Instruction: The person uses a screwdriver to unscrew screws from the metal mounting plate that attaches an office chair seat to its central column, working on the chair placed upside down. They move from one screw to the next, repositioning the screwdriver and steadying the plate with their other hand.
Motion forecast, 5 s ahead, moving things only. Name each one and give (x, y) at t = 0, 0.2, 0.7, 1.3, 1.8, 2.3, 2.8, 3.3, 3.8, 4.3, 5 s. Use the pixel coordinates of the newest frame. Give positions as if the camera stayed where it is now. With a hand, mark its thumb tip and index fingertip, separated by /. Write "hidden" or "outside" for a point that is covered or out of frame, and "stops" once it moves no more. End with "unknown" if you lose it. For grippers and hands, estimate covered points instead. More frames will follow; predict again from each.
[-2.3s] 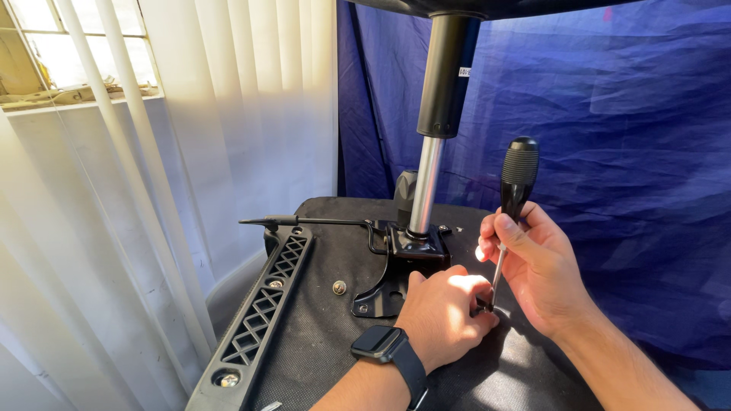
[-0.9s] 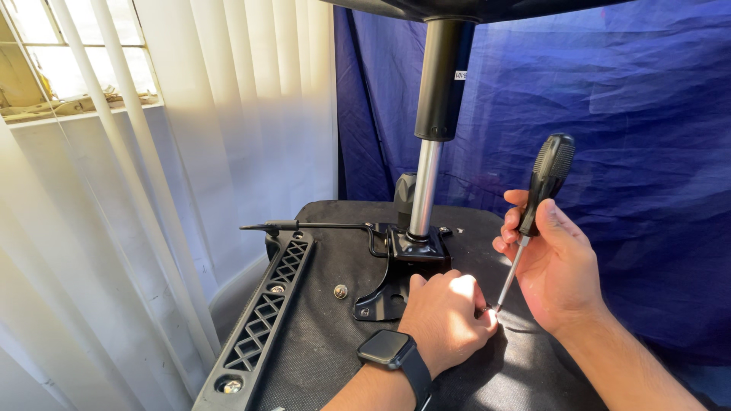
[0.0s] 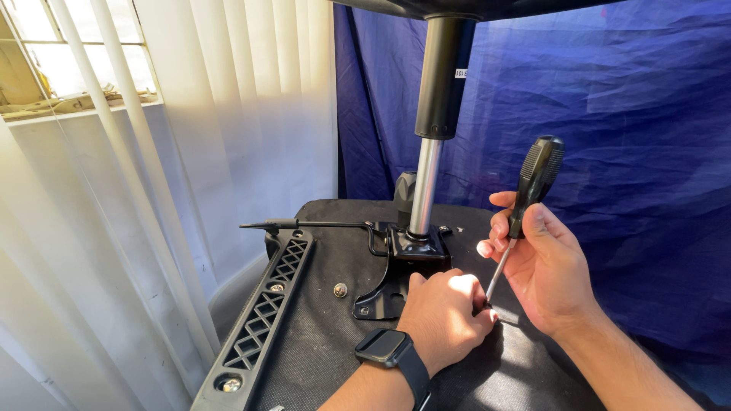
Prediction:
black-handled screwdriver: (522, 210) (522, 210) (499, 211) (499, 213) (526, 206) (579, 201) (569, 202) (563, 203) (561, 202) (548, 205) (592, 217)
silver screw with washer: (487, 306) (488, 306) (490, 309) (489, 311) hidden hidden hidden (479, 278) hidden hidden (470, 285)
left hand: (492, 320)/(478, 314) (493, 319)/(478, 313) (495, 319)/(481, 314) (501, 324)/(474, 318) (492, 305)/(475, 308) (478, 276)/(467, 281) (478, 288)/(487, 276) (478, 286)/(496, 271) (483, 294)/(493, 289) (488, 300)/(489, 281) (562, 330)/(549, 316)
right hand: (535, 203)/(495, 200) (534, 202)/(494, 199) (502, 216)/(489, 216) (504, 220)/(492, 217) (536, 203)/(518, 203) (584, 197)/(573, 198) (571, 197)/(565, 201) (567, 198)/(563, 202) (564, 196)/(562, 198) (552, 200)/(545, 201) (616, 195)/(576, 206)

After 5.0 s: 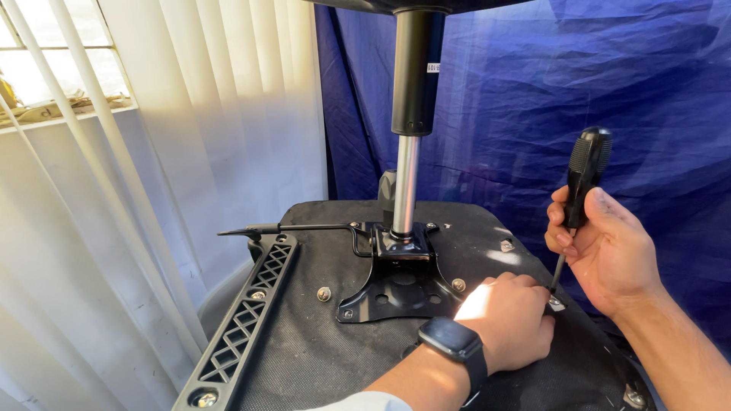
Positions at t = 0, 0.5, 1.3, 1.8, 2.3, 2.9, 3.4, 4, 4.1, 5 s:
black-handled screwdriver: (576, 208) (568, 213) (561, 209) (561, 207) (565, 208) (558, 208) (566, 206) stops
left hand: (551, 324)/(539, 310) (556, 318)/(541, 310) (557, 312)/(537, 303) stops
right hand: (598, 185)/(559, 197) (591, 194)/(555, 207) (570, 201)/(552, 209) (582, 193)/(549, 210) (588, 196)/(548, 214) (595, 189)/(540, 199) (588, 191)/(550, 198) (566, 195)/(557, 200) (557, 203)/(556, 201) (563, 200)/(552, 204)

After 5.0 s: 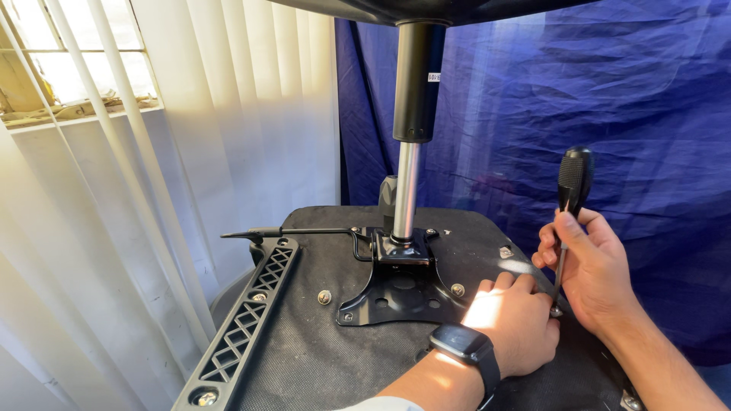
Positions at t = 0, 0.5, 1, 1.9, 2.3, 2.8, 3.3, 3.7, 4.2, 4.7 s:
black-handled screwdriver: (568, 217) (566, 218) (492, 187) (285, 189) (258, 209) (248, 210) (246, 211) (246, 212) (235, 211) (239, 213)
left hand: (557, 325)/(537, 316) (557, 326)/(549, 311) (326, 278)/(320, 275) (239, 288)/(245, 281) (243, 287)/(249, 284) (240, 290)/(250, 282) (253, 284)/(255, 278) stops
right hand: (568, 212)/(556, 216) (583, 205)/(543, 212) (496, 185)/(484, 190) (274, 190)/(305, 142) (246, 208)/(270, 167) (234, 209)/(257, 163) (234, 209)/(258, 159) (220, 206)/(256, 154) (201, 182)/(213, 154) (202, 182)/(244, 165)

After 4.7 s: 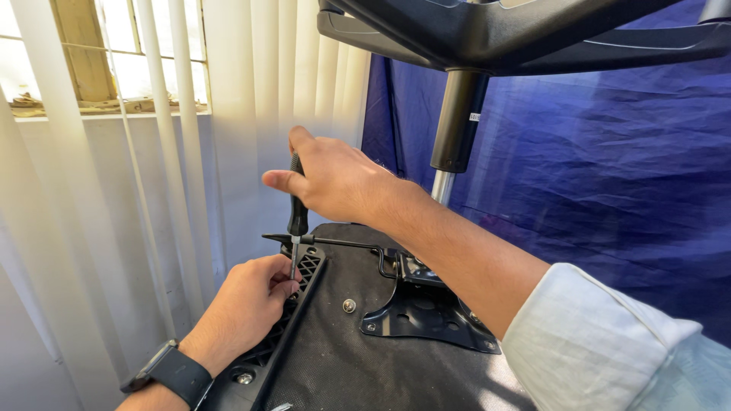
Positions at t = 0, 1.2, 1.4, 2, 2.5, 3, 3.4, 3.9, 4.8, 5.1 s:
left hand: (293, 283)/(295, 281) (293, 278)/(297, 275) (294, 276)/(292, 276) (292, 265)/(303, 259) (309, 267)/(290, 273) (293, 264)/(300, 264) (310, 266)/(296, 270) (298, 266)/(301, 266) (300, 267)/(301, 259) (310, 269)/(287, 276)
right hand: (275, 180)/(308, 170) (272, 171)/(270, 153) (288, 166)/(280, 125) (286, 176)/(275, 137) (267, 194)/(277, 177) (286, 189)/(284, 180) (279, 209)/(287, 205) (285, 216)/(289, 208) (291, 219)/(285, 204) (281, 229)/(281, 233)

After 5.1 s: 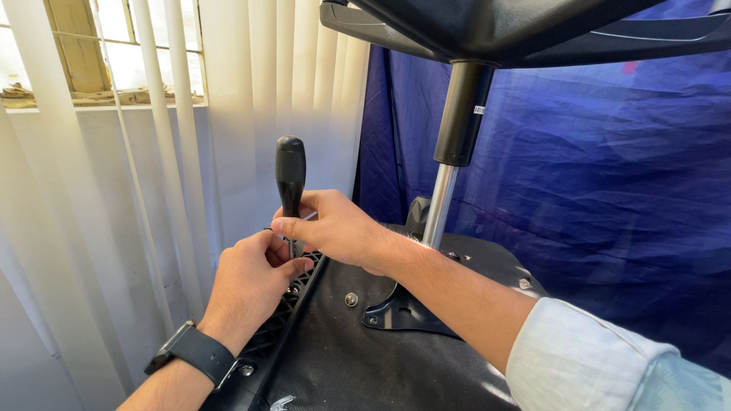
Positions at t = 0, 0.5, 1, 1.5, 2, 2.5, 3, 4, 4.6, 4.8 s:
left hand: (307, 262)/(283, 269) (305, 258)/(288, 264) (297, 258)/(295, 259) (300, 253)/(297, 253) (300, 261)/(295, 260) (299, 261)/(294, 259) (299, 260)/(293, 261) (299, 276)/(291, 284) (301, 278)/(288, 288) (305, 282)/(284, 291)

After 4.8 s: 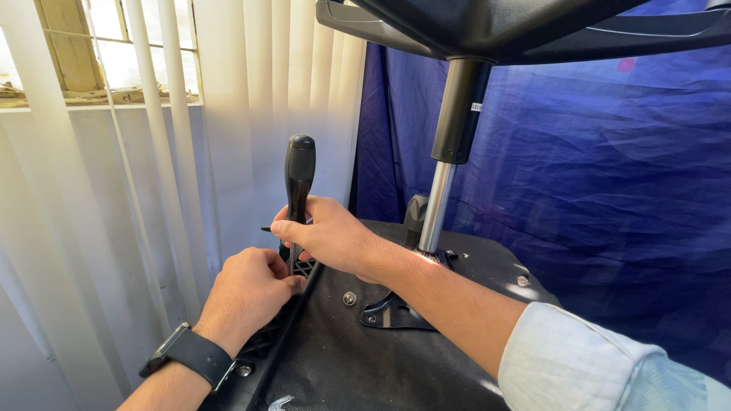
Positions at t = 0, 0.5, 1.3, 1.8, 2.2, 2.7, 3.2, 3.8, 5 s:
black-handled screwdriver: (296, 205) (298, 206) (333, 201) (359, 218) (362, 218) (366, 217) (369, 216) (351, 215) (260, 245)
left hand: (302, 283)/(281, 292) (289, 287)/(283, 292) (282, 283)/(279, 282) (282, 279)/(276, 275) (283, 277)/(279, 268) (289, 283)/(285, 276) (282, 283)/(284, 275) (277, 283)/(271, 290) (242, 339)/(229, 338)
right hand: (274, 224)/(276, 232) (275, 215)/(280, 229) (311, 204)/(312, 221) (343, 214)/(330, 235) (346, 215)/(334, 234) (351, 214)/(339, 232) (354, 212)/(341, 229) (328, 216)/(321, 229) (232, 272)/(242, 251)

